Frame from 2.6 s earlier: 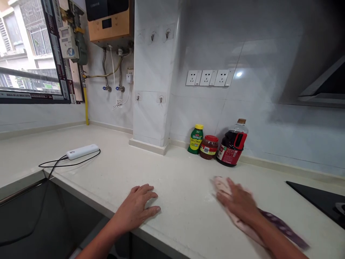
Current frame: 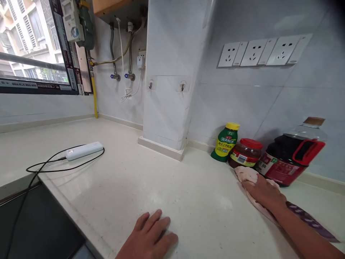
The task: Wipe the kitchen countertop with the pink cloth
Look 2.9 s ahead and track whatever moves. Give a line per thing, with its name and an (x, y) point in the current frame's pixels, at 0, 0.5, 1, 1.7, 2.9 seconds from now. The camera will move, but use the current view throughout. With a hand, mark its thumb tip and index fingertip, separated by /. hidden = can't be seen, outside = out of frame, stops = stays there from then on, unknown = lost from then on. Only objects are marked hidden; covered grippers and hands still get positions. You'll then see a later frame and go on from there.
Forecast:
pink cloth with purple trim: (261, 193) (221, 178) (194, 167) (186, 206) (150, 201)
right hand: (246, 181)/(259, 176) (209, 169)/(215, 161) (183, 162)/(189, 154) (175, 207)/(172, 186) (149, 208)/(147, 189)

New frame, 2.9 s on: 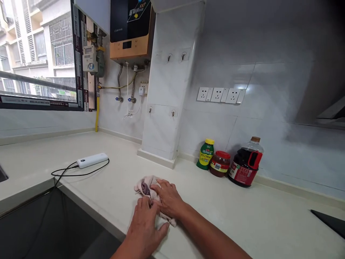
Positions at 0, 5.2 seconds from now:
pink cloth with purple trim: (153, 196) (201, 241)
left hand: (162, 225)/(162, 216) (168, 221)/(168, 211)
right hand: (151, 202)/(149, 188) outside/(192, 244)

